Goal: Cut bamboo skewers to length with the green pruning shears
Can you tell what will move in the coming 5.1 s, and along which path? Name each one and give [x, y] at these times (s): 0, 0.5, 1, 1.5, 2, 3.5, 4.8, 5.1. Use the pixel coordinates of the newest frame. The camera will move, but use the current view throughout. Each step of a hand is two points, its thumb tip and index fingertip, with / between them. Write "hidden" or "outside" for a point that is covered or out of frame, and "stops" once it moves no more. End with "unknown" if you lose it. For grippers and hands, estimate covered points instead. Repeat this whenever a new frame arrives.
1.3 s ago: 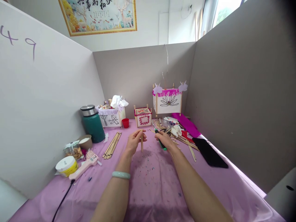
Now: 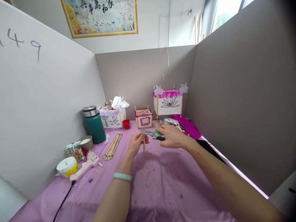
green pruning shears: [155, 134] [155, 134] [155, 135] [155, 135] [156, 138] [153, 144] [161, 144] [161, 144]
left hand: [145, 134]/[147, 137] [146, 133]/[147, 137] [146, 134]/[147, 138] [145, 134]/[146, 138] [146, 133]/[148, 134] [145, 133]/[147, 133] [144, 133]/[147, 133] [145, 133]/[148, 131]
right hand: [161, 142]/[157, 135] [161, 142]/[158, 136] [161, 141]/[159, 135] [160, 140]/[158, 134] [157, 143]/[158, 139] [149, 145]/[153, 143] [144, 147]/[144, 149] [145, 147]/[144, 149]

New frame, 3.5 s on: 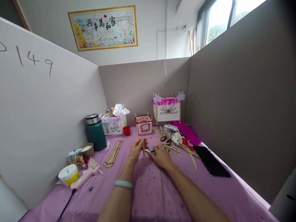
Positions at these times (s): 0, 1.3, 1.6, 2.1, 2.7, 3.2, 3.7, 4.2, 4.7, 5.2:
green pruning shears: [153, 151] [160, 150] [160, 150] [160, 150] [160, 150] [154, 154] [164, 143] [157, 142] stops
right hand: [149, 151]/[153, 149] [145, 154]/[145, 156] [145, 154]/[145, 156] [145, 155]/[145, 158] [145, 155]/[146, 157] [152, 161]/[154, 151] [161, 146]/[159, 138] [162, 149]/[158, 142] stops

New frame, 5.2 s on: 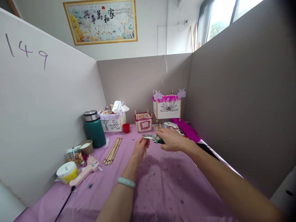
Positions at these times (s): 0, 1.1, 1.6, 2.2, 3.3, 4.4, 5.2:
green pruning shears: [157, 139] [158, 138] [158, 138] [158, 139] [158, 149] [160, 155] [160, 155]
long bamboo skewer: [167, 145] [167, 145] [167, 145] [167, 145] [167, 145] [164, 142] [152, 137]
right hand: [162, 145]/[159, 140] [164, 142]/[160, 139] [164, 143]/[159, 139] [164, 142]/[159, 138] [152, 153]/[159, 146] [166, 143]/[165, 142] [149, 142]/[151, 143]

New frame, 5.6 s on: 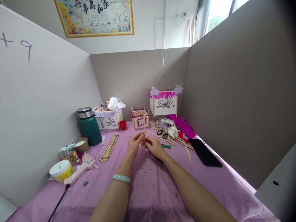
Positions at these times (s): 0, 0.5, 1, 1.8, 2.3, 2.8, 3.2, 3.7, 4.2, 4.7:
green pruning shears: [163, 148] [163, 148] [163, 148] [163, 148] [163, 148] [154, 141] [147, 143] [150, 140] [154, 137] [154, 136]
bunch of short bamboo skewers: [142, 144] [141, 142] [135, 140] [137, 143] [138, 149] [135, 148] [135, 146] [136, 147] stops
long bamboo skewer: [145, 131] [145, 135] [155, 140] [161, 129] [145, 138] [137, 139] [137, 138] [139, 139] [140, 146] [140, 145]
left hand: [144, 135]/[145, 133] [142, 133]/[142, 131] [135, 131]/[136, 130] [141, 132]/[141, 134] [147, 138]/[147, 139] [139, 136]/[140, 135] [139, 134]/[138, 134] [142, 136]/[142, 135] [146, 138]/[145, 137] [146, 139]/[146, 139]
right hand: [144, 142]/[143, 143] [147, 141]/[145, 133] [157, 140]/[156, 141] [154, 131]/[153, 132] [152, 134]/[151, 136] [153, 146]/[153, 137] [147, 148]/[146, 137] [149, 145]/[150, 135] [151, 140]/[153, 133] [151, 140]/[153, 133]

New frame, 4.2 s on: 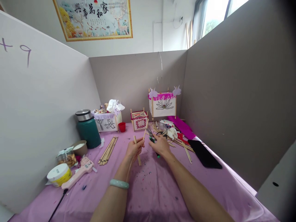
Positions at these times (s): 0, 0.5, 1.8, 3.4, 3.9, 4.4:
green pruning shears: [153, 139] [153, 138] [160, 146] stops
bunch of short bamboo skewers: [137, 151] [136, 151] [137, 147] [138, 146] [110, 162] [114, 155]
long bamboo skewer: [139, 148] [139, 148] [150, 127] [137, 139] hidden hidden
left hand: [145, 140]/[144, 139] [145, 142]/[145, 141] [140, 135]/[141, 137] [139, 138]/[139, 142] [111, 151]/[112, 151] [116, 148]/[117, 148]
right hand: [150, 142]/[152, 135] [150, 142]/[153, 135] [145, 139]/[145, 143] [141, 146]/[141, 151] [159, 169]/[152, 166] [163, 171]/[156, 168]

